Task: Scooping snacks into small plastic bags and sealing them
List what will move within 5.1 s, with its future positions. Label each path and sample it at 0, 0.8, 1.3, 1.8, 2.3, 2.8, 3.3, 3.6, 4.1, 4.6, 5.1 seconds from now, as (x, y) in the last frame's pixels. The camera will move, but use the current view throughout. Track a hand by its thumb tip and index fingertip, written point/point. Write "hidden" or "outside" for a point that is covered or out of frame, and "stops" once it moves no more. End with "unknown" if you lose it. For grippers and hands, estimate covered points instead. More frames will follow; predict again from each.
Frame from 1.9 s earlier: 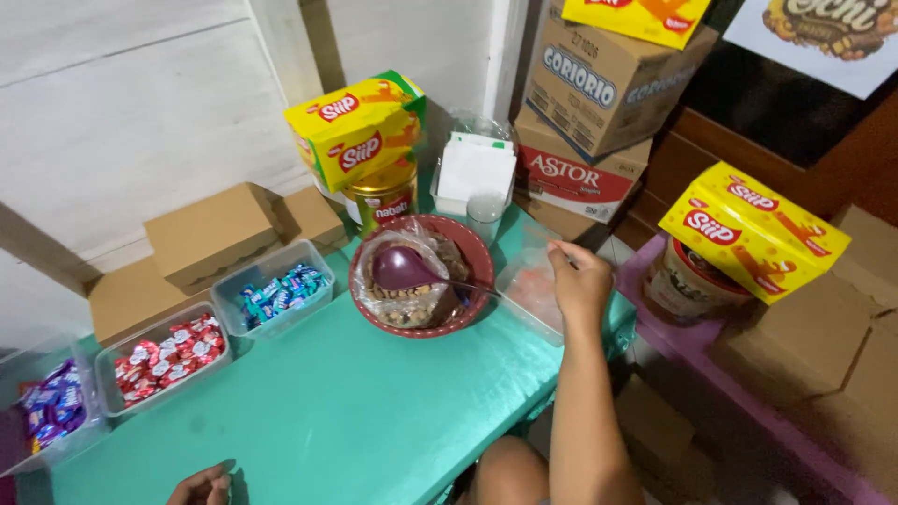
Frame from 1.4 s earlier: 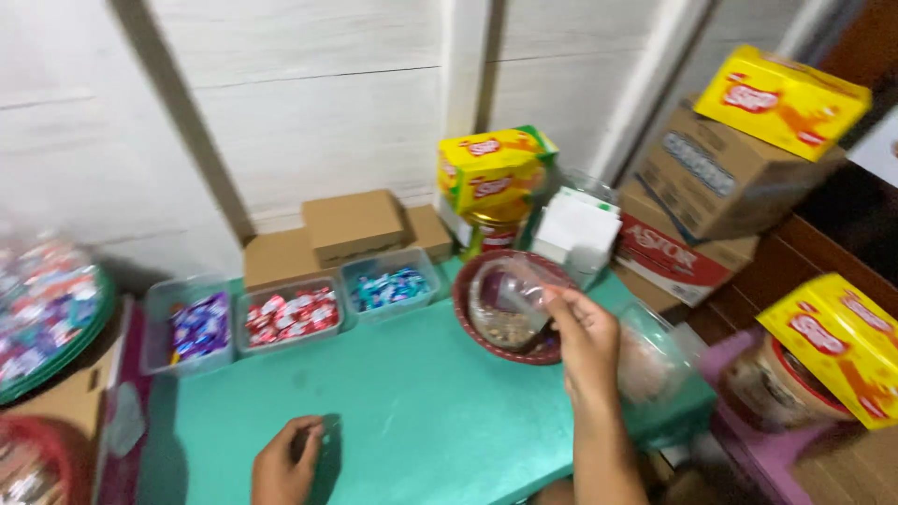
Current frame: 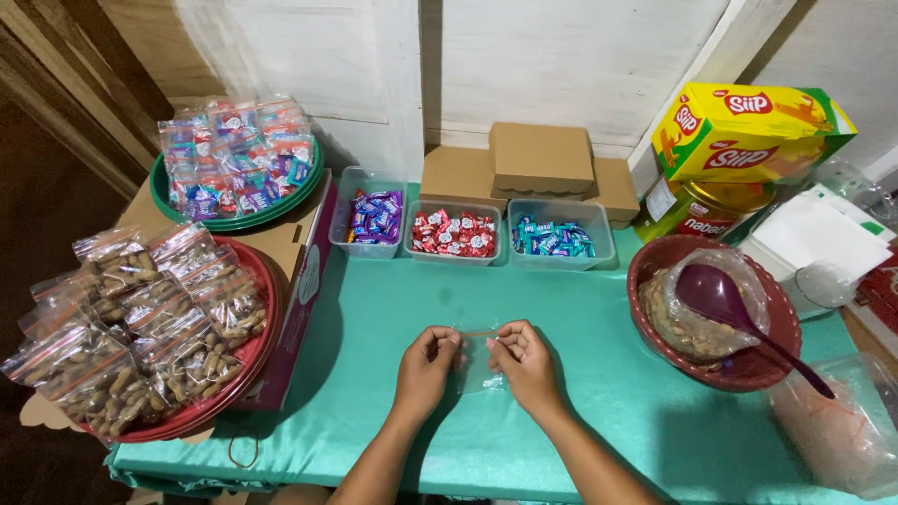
small clear zip bag: (478, 361) (481, 335) (476, 343) (489, 367) (487, 361) (484, 362) (484, 372) (480, 370) (481, 362) (476, 364) (472, 361)
left hand: (454, 338)/(460, 343) (474, 348)/(484, 337) (469, 348)/(478, 348) (477, 354)/(481, 344) (468, 343)/(473, 342) (461, 338)/(466, 350) (476, 352)/(477, 363) (475, 350)/(477, 358) (476, 359)/(478, 356) (477, 363)/(480, 348) (477, 359)/(474, 358)
right hand: (491, 342)/(498, 339) (476, 361)/(479, 335) (487, 352)/(474, 342) (491, 346)/(485, 351) (497, 337)/(487, 340) (497, 336)/(490, 342) (486, 347)/(481, 354) (487, 347)/(499, 346) (487, 349)/(483, 351) stops

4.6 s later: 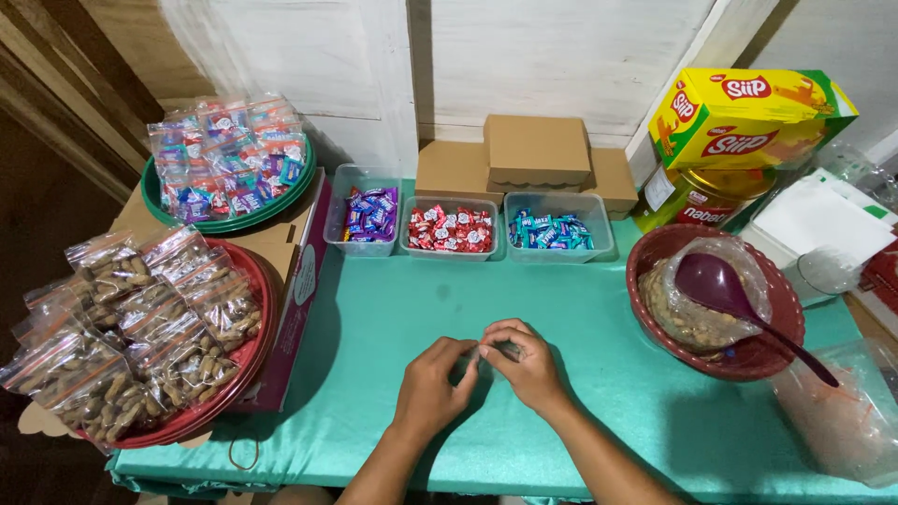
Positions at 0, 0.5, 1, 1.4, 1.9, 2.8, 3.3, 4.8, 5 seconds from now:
small clear zip bag: (474, 362) (470, 360) (475, 353) (473, 339) (472, 339) (481, 359) (478, 349) (476, 343) (472, 340)
left hand: (475, 361)/(477, 347) (475, 358)/(472, 357) (472, 358)/(467, 360) (453, 346)/(449, 350) (474, 354)/(477, 352) (465, 363)/(471, 325) (471, 357)/(469, 354) (462, 340)/(453, 317) (456, 332)/(448, 310)

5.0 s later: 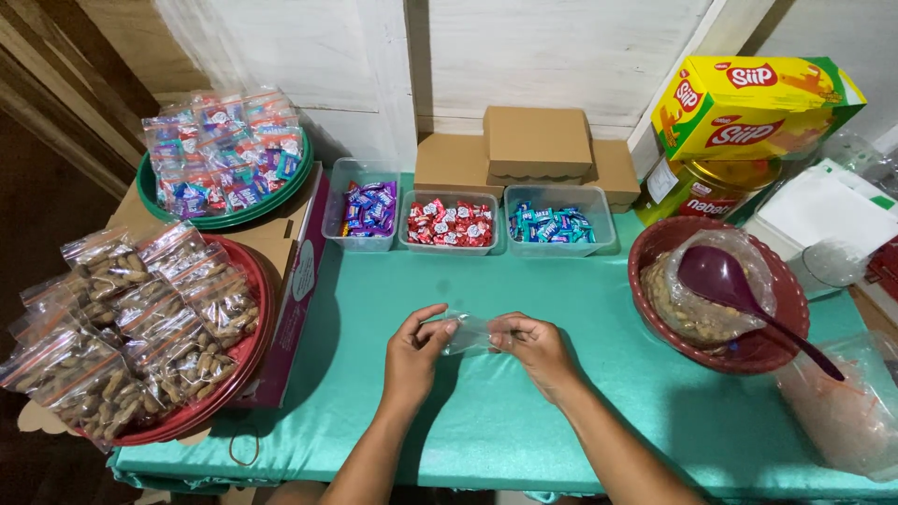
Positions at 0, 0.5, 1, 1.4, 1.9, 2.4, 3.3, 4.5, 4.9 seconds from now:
small clear zip bag: (473, 335) (477, 347) (476, 352) (476, 356) (475, 349) (473, 348) (445, 350) (453, 354) (453, 354)
purple plastic spoon: (724, 283) (724, 283) (724, 283) (724, 283) (724, 283) (724, 283) (728, 280) (737, 268) (717, 281)
left hand: (456, 327)/(448, 305) (484, 369)/(481, 322) (487, 362)/(481, 333) (479, 363)/(481, 339) (478, 359)/(471, 331) (471, 358)/(464, 334) (452, 338)/(450, 326) (459, 342)/(457, 331) (460, 341)/(456, 331)
right hand: (487, 339)/(488, 329) (483, 345)/(483, 340) (477, 351)/(476, 345) (478, 350)/(479, 347) (495, 333)/(488, 332) (669, 293)/(673, 270) (789, 312)/(761, 300) (794, 310)/(775, 294) (779, 313)/(756, 303)

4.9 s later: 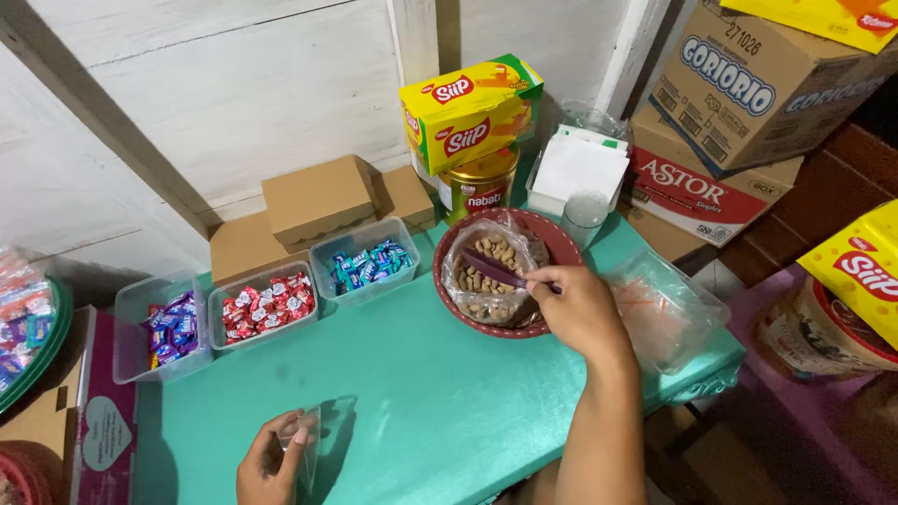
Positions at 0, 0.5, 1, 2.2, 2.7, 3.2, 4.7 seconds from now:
small clear zip bag: (302, 442) (304, 442) (305, 443) (307, 441) (308, 441) (309, 440) (294, 423)
purple plastic spoon: (494, 271) (491, 265) (497, 261) (502, 264) (502, 264) (503, 263) (374, 317)
left hand: (302, 427)/(302, 415) (303, 426)/(305, 414) (305, 427)/(306, 416) (307, 427)/(308, 414) (309, 427)/(309, 415) (309, 427)/(309, 414) (304, 432)/(277, 406)
right hand: (534, 284)/(524, 279) (534, 278)/(520, 274) (535, 278)/(524, 271) (541, 280)/(533, 280) (539, 279)/(532, 277) (537, 277)/(535, 278) (419, 327)/(418, 328)

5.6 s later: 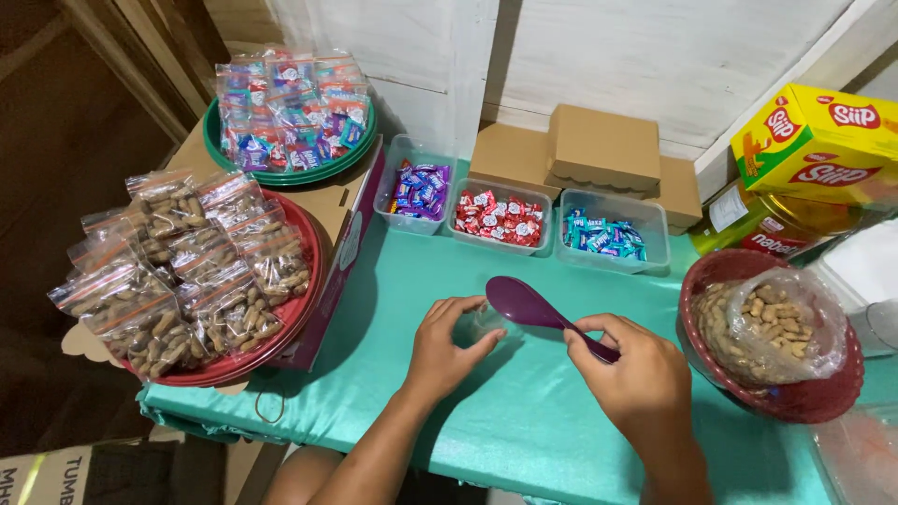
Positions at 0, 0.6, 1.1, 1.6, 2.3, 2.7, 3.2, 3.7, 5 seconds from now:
small clear zip bag: (490, 328) (495, 324) (482, 324) (470, 323) (475, 327) (476, 327) (477, 327) (480, 329) (493, 327)
purple plastic spoon: (528, 304) (636, 274) (851, 307) (823, 305) (805, 300) (808, 309) (806, 313) (801, 319) (565, 290)
left hand: (501, 334)/(488, 301) (492, 336)/(483, 305) (481, 331)/(472, 302) (469, 333)/(458, 298) (476, 335)/(467, 303) (479, 338)/(469, 306) (479, 337)/(472, 305) (481, 339)/(473, 307) (496, 342)/(483, 307)
right hand: (572, 338)/(576, 331) (686, 317)/(674, 312) (888, 362)/(870, 357) (849, 353)/(839, 327) (826, 346)/(821, 320) (833, 354)/(821, 333) (844, 357)/(818, 339) (839, 358)/(807, 352) (615, 331)/(604, 333)

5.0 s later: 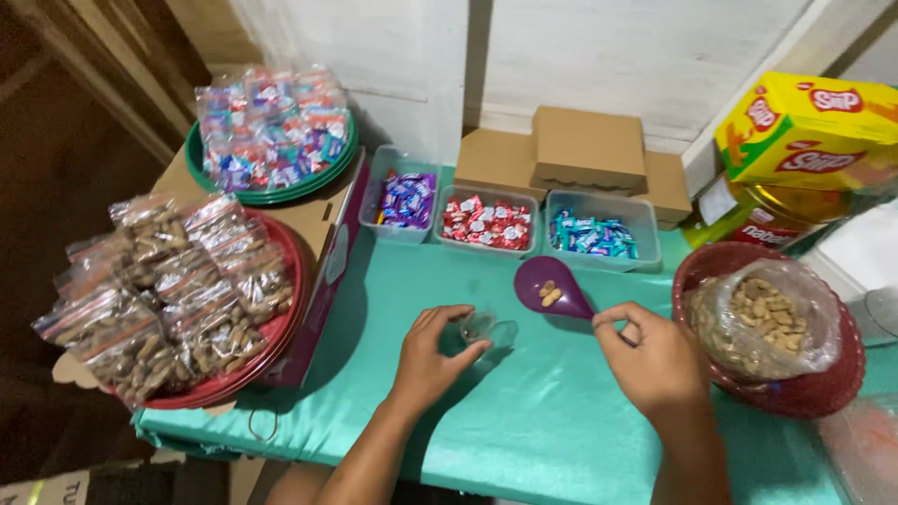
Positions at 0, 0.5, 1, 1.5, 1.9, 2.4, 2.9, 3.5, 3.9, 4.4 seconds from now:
small clear zip bag: (484, 331) (479, 333) (482, 332) (486, 333) (475, 335) (455, 336) (446, 336) (446, 336) (454, 338) (456, 339)
purple plastic spoon: (554, 290) (509, 310) (522, 305) (604, 275) (792, 286) (816, 341) (800, 324) (815, 317) (821, 312) (802, 308)
left hand: (487, 346)/(473, 311) (489, 346)/(473, 313) (488, 345)/(474, 313) (481, 345)/(469, 314) (472, 344)/(460, 314) (453, 341)/(443, 313) (447, 341)/(436, 313) (447, 343)/(437, 314) (455, 344)/(443, 314) (455, 346)/(443, 316)
right hand: (606, 329)/(596, 331) (551, 338)/(555, 333) (568, 335)/(570, 330) (645, 318)/(646, 301) (843, 340)/(827, 324) (863, 389)/(847, 370) (851, 366)/(818, 355) (866, 365)/(835, 350) (864, 360)/(841, 343) (832, 350)/(817, 334)

